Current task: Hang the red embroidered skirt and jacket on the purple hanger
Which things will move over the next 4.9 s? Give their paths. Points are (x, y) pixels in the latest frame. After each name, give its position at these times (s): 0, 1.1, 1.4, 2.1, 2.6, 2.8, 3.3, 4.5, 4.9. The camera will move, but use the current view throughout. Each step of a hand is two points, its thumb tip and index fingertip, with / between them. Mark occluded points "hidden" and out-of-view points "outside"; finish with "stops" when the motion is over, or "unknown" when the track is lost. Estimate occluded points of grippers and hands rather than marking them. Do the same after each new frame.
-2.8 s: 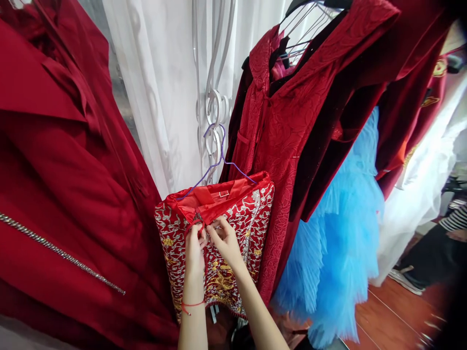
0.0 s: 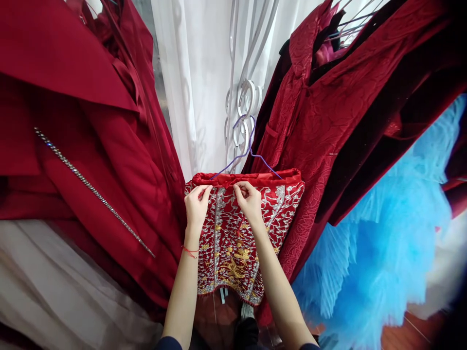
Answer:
left hand: (210, 186)/(212, 188) (215, 185)/(220, 190) (226, 197)/(222, 198) (220, 194)/(222, 196) (206, 183)/(206, 184) (204, 182)/(203, 183) (204, 187)/(203, 188) (198, 188)/(195, 188) (199, 215)/(201, 216)
right hand: (236, 184)/(234, 187) (232, 193)/(226, 189) (225, 194)/(220, 189) (225, 193)/(223, 191) (234, 181)/(233, 181) (237, 179)/(236, 181) (239, 183)/(239, 182) (243, 191)/(242, 187) (232, 208)/(232, 208)

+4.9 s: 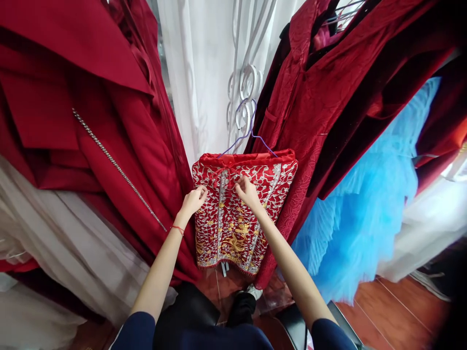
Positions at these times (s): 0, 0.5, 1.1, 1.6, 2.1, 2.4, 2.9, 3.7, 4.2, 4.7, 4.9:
red embroidered skirt: (240, 211) (242, 209) (250, 199) (248, 200) (236, 191) stops
red and gold embroidered jacket: hidden hidden hidden hidden outside outside outside (178, 266) (257, 234) (277, 233) (273, 228)
left hand: (207, 192)/(208, 193) (227, 188)/(226, 187) (214, 164)/(210, 164) (201, 187)/(195, 183) (196, 282)/(193, 282) outside outside (161, 259)/(164, 252) (274, 218)/(276, 219) (272, 246)/(263, 225) (272, 246)/(250, 222)
right hand: (236, 184)/(236, 185) (238, 185)/(237, 181) (285, 156)/(289, 153) (279, 177)/(297, 168) (196, 260)/(197, 241) (165, 333)/(159, 322) outside (183, 244)/(183, 242) (263, 226)/(270, 199) (290, 209)/(281, 194) (285, 204)/(282, 195)

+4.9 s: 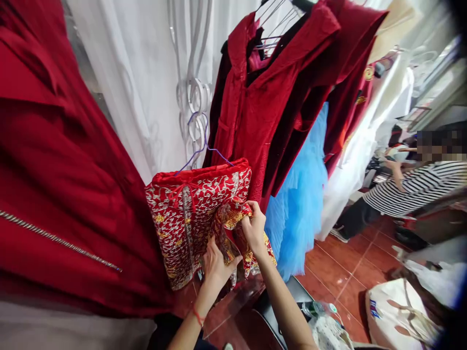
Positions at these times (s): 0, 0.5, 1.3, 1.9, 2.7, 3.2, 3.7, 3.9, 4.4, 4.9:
red embroidered skirt: (193, 216) (193, 216) (193, 216) (193, 216) (193, 216) (193, 216) (193, 216) (193, 216) (193, 216) (220, 220)
red and gold embroidered jacket: (239, 238) (226, 256) (203, 265) (207, 253) (212, 239) (190, 286) (153, 314) (140, 295) (150, 254) (140, 251)
left hand: (241, 255)/(218, 235) (192, 248)/(190, 244) (171, 248)/(159, 247) (170, 241)/(169, 243) (161, 222)/(152, 222) (174, 285)/(178, 278) (134, 280)/(141, 278) (123, 241)/(125, 249) (129, 171)/(125, 175) (98, 178)/(89, 175)
right hand: (246, 214)/(242, 205) (237, 220)/(234, 217) (251, 218)/(256, 216) (251, 217)/(249, 215) (249, 191)/(254, 199) (185, 298)/(173, 295) (161, 306)/(145, 299) (138, 269)/(133, 261) (132, 192)/(139, 190) (152, 177)/(154, 170)

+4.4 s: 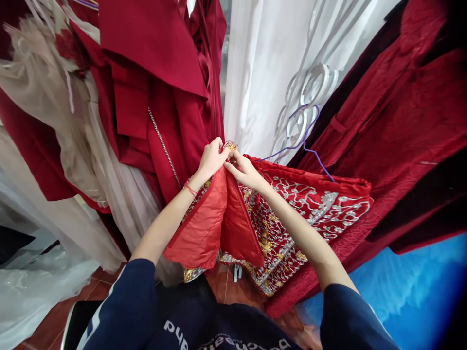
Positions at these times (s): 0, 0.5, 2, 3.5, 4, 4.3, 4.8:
red embroidered skirt: (292, 222) (287, 225) (274, 231) stops
red and gold embroidered jacket: (217, 214) (211, 210) (220, 204) (263, 164) (263, 163) (246, 157) (263, 156)
left hand: (225, 149)/(222, 151) (207, 148)/(203, 145) (277, 139)/(273, 138) (286, 153)/(281, 153) (284, 155)/(274, 152) (245, 147)/(240, 142) (236, 136)/(232, 136)
right hand: (223, 163)/(227, 164) (238, 159)/(240, 155) (300, 141)/(301, 147) (292, 148)/(287, 164) (295, 156)/(292, 161) unknown

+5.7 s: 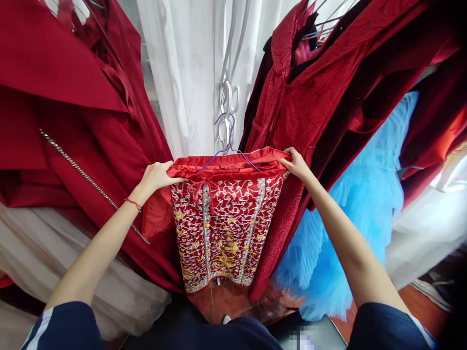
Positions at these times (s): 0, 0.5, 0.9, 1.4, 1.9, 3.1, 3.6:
red and gold embroidered jacket: (223, 164) (225, 165) (225, 165) (228, 169) (234, 167) (233, 196) (225, 201)
left hand: (185, 180)/(175, 164) (185, 179)/(177, 173) (180, 171)/(168, 169) (169, 189)/(167, 187) (153, 172)/(150, 173) (197, 215)/(193, 213) (217, 221)/(213, 231)
right hand: (277, 157)/(282, 154) (292, 172)/(292, 168) (293, 176)/(296, 171) (304, 185)/(304, 178) (325, 180)/(326, 183) (259, 242)/(264, 233) (246, 251)/(241, 248)

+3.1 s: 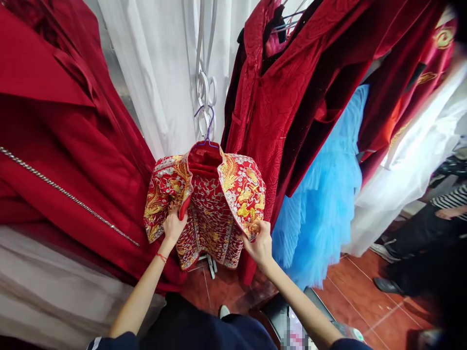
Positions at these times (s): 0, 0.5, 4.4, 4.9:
red and gold embroidered jacket: (219, 190) (211, 196) (219, 191) (218, 191)
left hand: (185, 213)/(180, 212) (205, 217)/(202, 226) unknown
right hand: (246, 231)/(250, 222) (235, 241)/(231, 238) (228, 160)/(232, 163) (229, 161)/(240, 163)

